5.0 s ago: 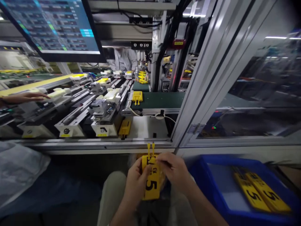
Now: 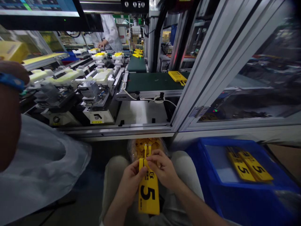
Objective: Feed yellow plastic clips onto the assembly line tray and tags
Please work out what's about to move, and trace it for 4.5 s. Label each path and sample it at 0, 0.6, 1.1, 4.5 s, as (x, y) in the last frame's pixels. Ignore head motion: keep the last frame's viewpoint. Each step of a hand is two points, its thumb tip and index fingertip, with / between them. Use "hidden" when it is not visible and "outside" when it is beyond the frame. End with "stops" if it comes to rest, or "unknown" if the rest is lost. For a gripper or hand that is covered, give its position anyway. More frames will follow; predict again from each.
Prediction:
yellow number 5 tag: (149, 187) (146, 166) (134, 121) hidden
yellow number 5 tag: hidden (181, 75) (181, 75) (128, 110)
left hand: (149, 167)/(150, 160) (143, 156)/(145, 157) (131, 127)/(136, 126) (130, 112)/(132, 114)
right hand: (148, 162)/(145, 160) (148, 159)/(145, 157) (153, 146)/(150, 146) unknown

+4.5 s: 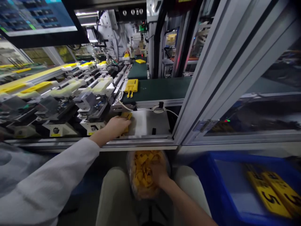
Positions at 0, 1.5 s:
yellow number 5 tag: (125, 121) (110, 133)
yellow number 5 tag: (132, 86) outside
left hand: (127, 125)/(129, 126) (138, 193)/(139, 179)

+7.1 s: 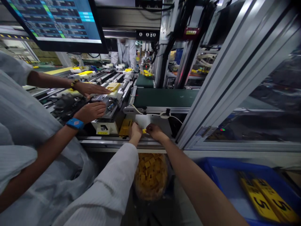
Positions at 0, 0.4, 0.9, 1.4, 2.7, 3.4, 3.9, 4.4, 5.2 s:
small yellow plastic clip: (144, 131) (145, 129) hidden hidden hidden (147, 129) stops
right hand: (146, 131)/(146, 130) (148, 130)/(146, 127) (146, 131)/(142, 129) (146, 131)/(142, 129) (150, 126)/(149, 125) (148, 128)/(148, 128) (152, 125)/(151, 123) (151, 128)/(150, 127) (149, 129)/(150, 128)

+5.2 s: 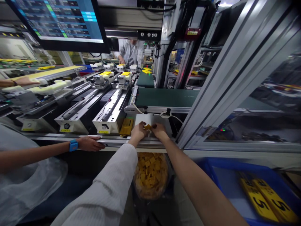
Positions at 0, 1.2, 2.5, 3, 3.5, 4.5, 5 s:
yellow number 5 tag: hidden hidden (191, 93) (191, 93) (191, 93) (191, 93) (172, 89)
left hand: (145, 130)/(146, 125) (143, 130)/(145, 125) (143, 129)/(144, 123) (144, 128)/(145, 124) (142, 128)/(145, 123) (159, 113)/(161, 111) (162, 114)/(166, 101)

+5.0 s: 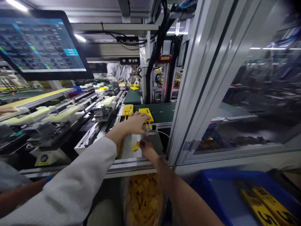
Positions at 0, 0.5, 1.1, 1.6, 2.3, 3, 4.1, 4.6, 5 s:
yellow number 5 tag: (146, 115) (122, 180) outside (106, 205) (113, 169) (117, 148) hidden hidden hidden
yellow number 5 tag: (128, 110) (128, 110) (128, 110) (128, 110) (128, 110) (144, 148) (135, 208) (136, 151) (134, 149)
left hand: (148, 134)/(151, 119) (133, 150)/(131, 144) (134, 200)/(136, 186) (128, 188)/(129, 181) (128, 146)/(125, 150) (142, 155)/(141, 148) (132, 196)/(136, 198) (132, 158)/(137, 155) unknown
right hand: (140, 144)/(138, 144) (151, 159)/(149, 158) (139, 193)/(137, 190) (132, 188)/(129, 181) (134, 153)/(132, 148) (142, 145)/(142, 143) (136, 199)/(133, 197) (144, 191)/(142, 188) (146, 200)/(143, 198)

